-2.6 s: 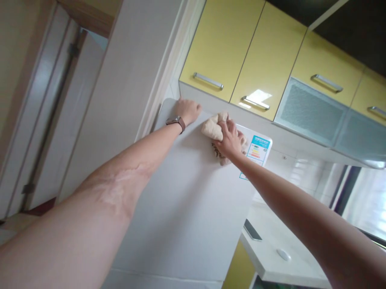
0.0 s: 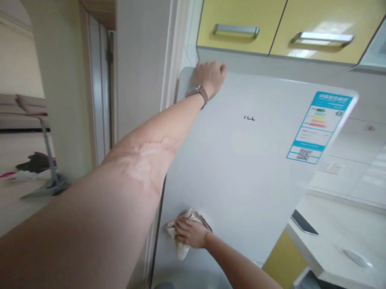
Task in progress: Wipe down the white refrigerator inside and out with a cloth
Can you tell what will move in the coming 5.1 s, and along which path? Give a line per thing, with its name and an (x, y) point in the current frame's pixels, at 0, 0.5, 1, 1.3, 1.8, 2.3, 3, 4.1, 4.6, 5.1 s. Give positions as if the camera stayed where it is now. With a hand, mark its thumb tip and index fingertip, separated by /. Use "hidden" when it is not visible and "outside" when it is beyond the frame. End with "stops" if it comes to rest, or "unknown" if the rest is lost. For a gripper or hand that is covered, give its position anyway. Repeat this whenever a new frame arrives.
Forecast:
beige cleaning cloth: (188, 230) (268, 157) (261, 136) (241, 143) (237, 147) (232, 155) (221, 173) (194, 216) (179, 236) (193, 149)
left hand: (223, 64)/(219, 75) (228, 65)/(220, 77) (231, 57)/(224, 71) (230, 59)/(223, 72) (226, 62)/(219, 75) stops
right hand: (180, 240)/(179, 234) (262, 168)/(251, 152) (250, 146)/(246, 124) (226, 155)/(225, 134) (224, 158)/(222, 139) (218, 166)/(216, 149) (211, 182)/(205, 170) (189, 226)/(183, 220) (171, 246)/(168, 241) (184, 156)/(177, 151)

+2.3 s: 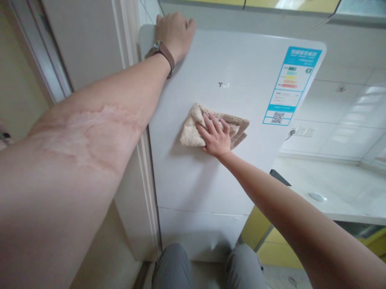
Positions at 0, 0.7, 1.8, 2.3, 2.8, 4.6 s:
beige cleaning cloth: (213, 129) (205, 148) (187, 191) (177, 210) (174, 128) (164, 91)
right hand: (201, 142)/(196, 125) (197, 158)/(189, 148) (183, 199)/(177, 196) (171, 218)/(167, 215) (165, 136)/(157, 132) (147, 109)/(143, 83)

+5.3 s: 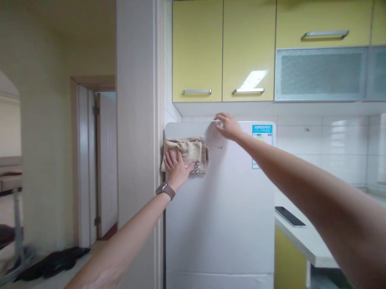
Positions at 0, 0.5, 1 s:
left hand: (193, 163)/(176, 149) (193, 152)/(174, 141) unknown
right hand: (215, 127)/(212, 124) (251, 122)/(249, 125) (251, 120)/(248, 123)

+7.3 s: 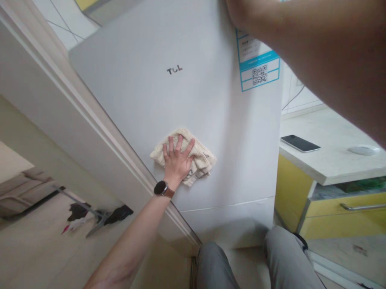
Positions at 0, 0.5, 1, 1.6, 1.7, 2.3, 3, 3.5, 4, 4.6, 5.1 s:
beige cleaning cloth: (184, 157) (153, 57) (151, 39) (152, 45) (152, 46) (164, 66) (180, 86) (188, 99) (192, 106) (196, 113) (200, 118)
left hand: (192, 154)/(192, 140) (163, 42)/(153, 6) (159, 20)/outside (167, 46)/outside (168, 48)/outside (179, 72)/(167, 24) (198, 95)/(188, 55) (212, 114)/(200, 75) (211, 118)/(204, 80) (216, 130)/(212, 87) (216, 131)/(214, 97)

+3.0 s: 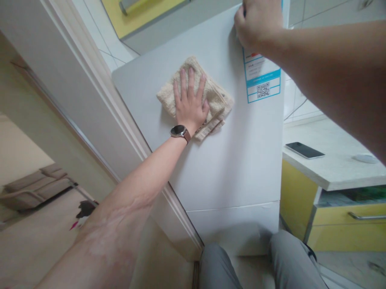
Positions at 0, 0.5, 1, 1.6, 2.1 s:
beige cleaning cloth: (196, 98) (202, 109) (204, 114) (208, 119) (211, 124)
left hand: (211, 105)/(204, 75) (221, 121)/(213, 90) (221, 124)/(216, 93) (225, 134)/(223, 99) (224, 136)/(223, 107)
right hand: (239, 9)/(242, 1) (239, 10)/(242, 3) (239, 8)/(244, 3) (241, 7)/(246, 16) unknown

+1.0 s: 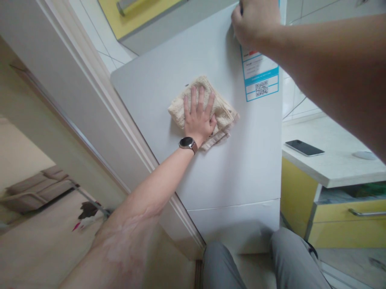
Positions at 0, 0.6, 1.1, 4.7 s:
beige cleaning cloth: (203, 113) (207, 119) (210, 123) (237, 167)
left hand: (219, 123)/(214, 93) (224, 133)/(221, 99) (224, 135)/(222, 106) (244, 174)/(252, 161)
right hand: (235, 7)/(241, 2) (237, 6)/(243, 15) unknown

